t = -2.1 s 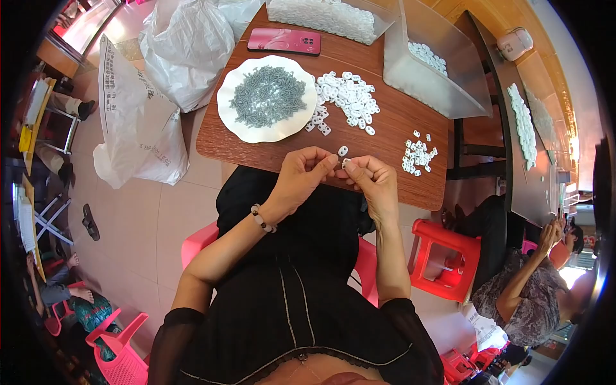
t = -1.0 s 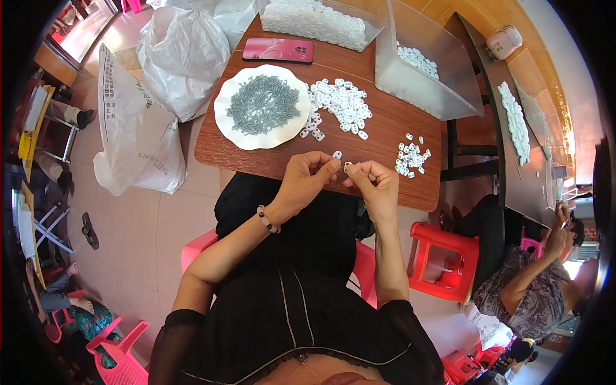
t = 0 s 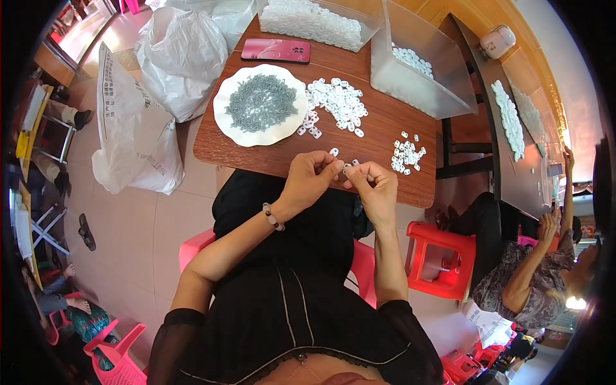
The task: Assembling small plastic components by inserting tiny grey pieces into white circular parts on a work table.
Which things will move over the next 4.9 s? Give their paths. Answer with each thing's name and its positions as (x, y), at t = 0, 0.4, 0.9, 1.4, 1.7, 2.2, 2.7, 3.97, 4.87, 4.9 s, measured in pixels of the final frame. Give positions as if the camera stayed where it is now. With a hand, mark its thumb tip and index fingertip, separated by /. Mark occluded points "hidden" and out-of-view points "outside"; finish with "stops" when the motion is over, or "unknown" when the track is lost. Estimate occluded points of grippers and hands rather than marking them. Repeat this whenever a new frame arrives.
small white plastic insert: (346, 168) (345, 170) (347, 164) (345, 165) (343, 167) (366, 161) (368, 162) (357, 166) stops
white oval plastic shell: (334, 152) (334, 152) (334, 152) (334, 152) (334, 152) (334, 152) (339, 155) (339, 162) (341, 166) (341, 166)
left hand: (340, 164)/(341, 169) (339, 166)/(339, 170) (335, 156)/(339, 167) (338, 163)/(339, 167) (338, 165)/(338, 168) (331, 162)/(329, 151) (338, 159)/(338, 154) (333, 159)/(338, 163) stops
right hand: (351, 170)/(349, 176) (348, 170)/(345, 175) (350, 165)/(347, 170) (349, 167)/(346, 173) (346, 169)/(344, 174) (369, 164)/(364, 167) (373, 165)/(366, 169) (359, 168)/(356, 171) (356, 171)/(353, 178) (355, 171)/(353, 178)

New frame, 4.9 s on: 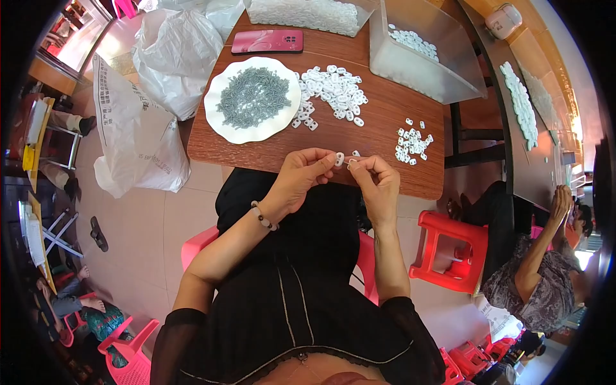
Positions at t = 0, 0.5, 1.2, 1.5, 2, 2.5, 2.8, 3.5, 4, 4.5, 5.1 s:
small white plastic insert: (352, 162) (344, 163) (351, 172) (352, 172) (351, 177) (352, 182) (353, 185) hidden hidden hidden hidden
white oval plastic shell: (339, 159) (341, 163) (349, 173) (350, 172) (349, 177) (350, 182) (352, 185) (351, 184) (352, 182) (350, 167) (350, 166)
left hand: (333, 157)/(337, 157) (338, 160)/(340, 160) (342, 166)/(344, 171) (343, 165)/(346, 174) (347, 171)/(346, 180) (346, 179)/(347, 188) (346, 180)/(346, 191) (345, 180)/(345, 190) (344, 179)/(345, 189) (343, 162)/(349, 175) (343, 163)/(346, 176)
right hand: (354, 163)/(352, 171) (348, 165)/(348, 170) (347, 181)/(344, 159) (348, 182)/(347, 163) (343, 186)/(342, 160) (344, 192)/(340, 169) (341, 195)/(341, 173) (348, 193)/(335, 171) (346, 187)/(337, 171) (354, 176)/(342, 147) (348, 174)/(341, 146)

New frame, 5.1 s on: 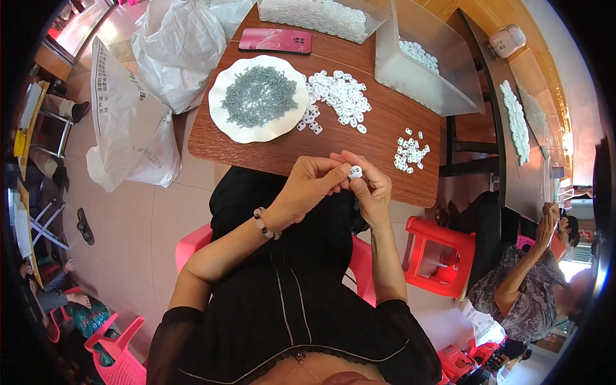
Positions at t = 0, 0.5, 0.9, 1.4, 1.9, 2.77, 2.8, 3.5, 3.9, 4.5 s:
white oval plastic shell: (355, 172) (353, 85) hidden hidden hidden hidden hidden hidden hidden hidden
small white plastic insert: hidden hidden hidden hidden hidden hidden hidden (330, 172) (329, 166) (344, 165)
left hand: (348, 168)/(350, 181) (356, 88)/(353, 98) (422, 49)/(419, 43) (344, 93)/(345, 89) (303, 176)/(310, 169) (298, 180)/(301, 176) (299, 179)/(302, 175) (328, 173)/(328, 173) (326, 166)/(327, 168) (283, 131)/(279, 119)
right hand: (353, 180)/(346, 151) (311, 221)/(308, 214) (310, 205)/(309, 185) (314, 204)/(313, 203) (299, 214)/(304, 203) (327, 133)/(328, 131) (329, 134)/(329, 131) (336, 167)/(329, 161) (332, 171)/(329, 168) (347, 168)/(344, 171)

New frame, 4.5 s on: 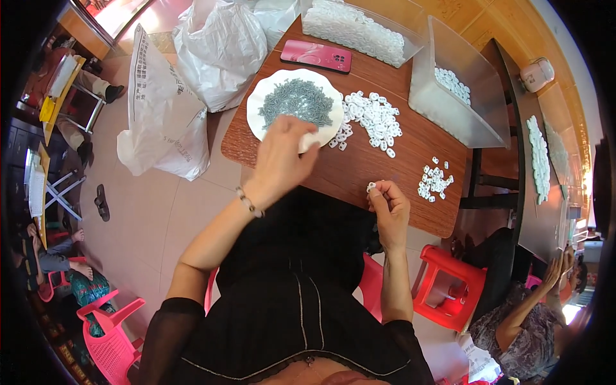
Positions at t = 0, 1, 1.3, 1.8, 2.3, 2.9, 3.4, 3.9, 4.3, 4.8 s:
small white plastic insert: (371, 187) (356, 178) (351, 168) (336, 161) (338, 168) (338, 168) (338, 168) (337, 168) (337, 169) (347, 173)
tiny grey pins: hidden (299, 107) (302, 111) (312, 119) (337, 140) (336, 142) hidden hidden hidden (336, 169)
left hand: (316, 146)/(314, 134) (299, 107)/(298, 111) (306, 112)/(306, 115) (314, 119)/(314, 119) (334, 140)/(334, 138) (333, 141)/(333, 149) (323, 151)/(324, 160) (324, 165)/(323, 170) (326, 166)/(323, 172) (335, 165)/(332, 171)
right hand: (372, 190)/(370, 193) (358, 180)/(357, 184) (353, 170)/(353, 174) (342, 161)/(347, 167) (348, 152)/(347, 160) (340, 150)/(343, 153) (355, 163)/(358, 160) (340, 171)/(345, 168) (341, 170)/(347, 167) (349, 175)/(352, 179)

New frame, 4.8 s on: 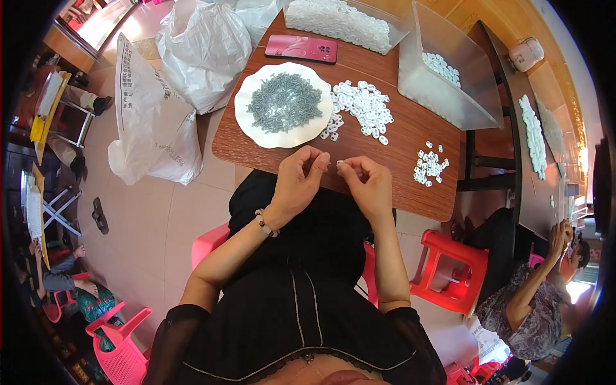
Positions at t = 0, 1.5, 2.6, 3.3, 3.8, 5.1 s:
small white plastic insert: (340, 164) (364, 164) (357, 167) (360, 163) (356, 168) (409, 175)
tiny grey pins: (329, 161) (354, 161) (352, 165) (354, 163) (352, 167) hidden
left hand: (327, 156)/(325, 162) (352, 156)/(348, 163) (351, 161)/(346, 168) (350, 160)/(351, 166) (349, 164)/(349, 169) (381, 145)/(380, 135)
right hand: (342, 165)/(345, 169) (365, 167)/(363, 174) (358, 168)/(357, 176) (363, 165)/(360, 172) (358, 169)/(356, 176) (409, 177)/(404, 183)

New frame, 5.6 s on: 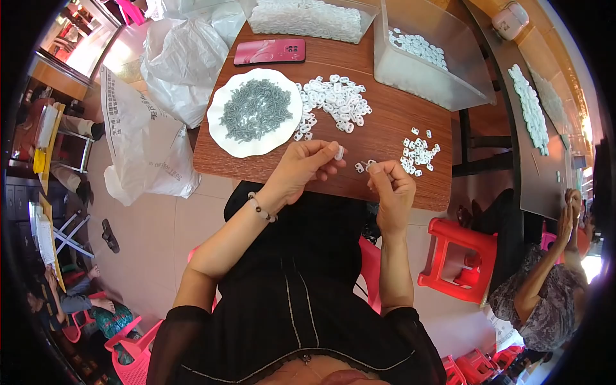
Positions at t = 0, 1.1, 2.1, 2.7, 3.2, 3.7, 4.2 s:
small white plastic insert: (371, 165) (354, 168) (351, 189) (358, 190) (359, 189) hidden hidden
white oval plastic shell: (339, 152) (342, 171) (348, 190) (354, 191) (355, 190) (352, 198) (351, 196)
left hand: (336, 144)/(343, 154) (340, 164)/(345, 170) (344, 180)/(347, 195) (352, 186)/(354, 197) (352, 184)/(352, 199) (350, 189)/(350, 202) (348, 188)/(348, 201)
right hand: (376, 166)/(372, 174) (354, 173)/(355, 181) (348, 201)/(344, 176) (353, 203)/(349, 176) (352, 200)/(346, 175) (348, 203)/(341, 173) (353, 202)/(338, 180)

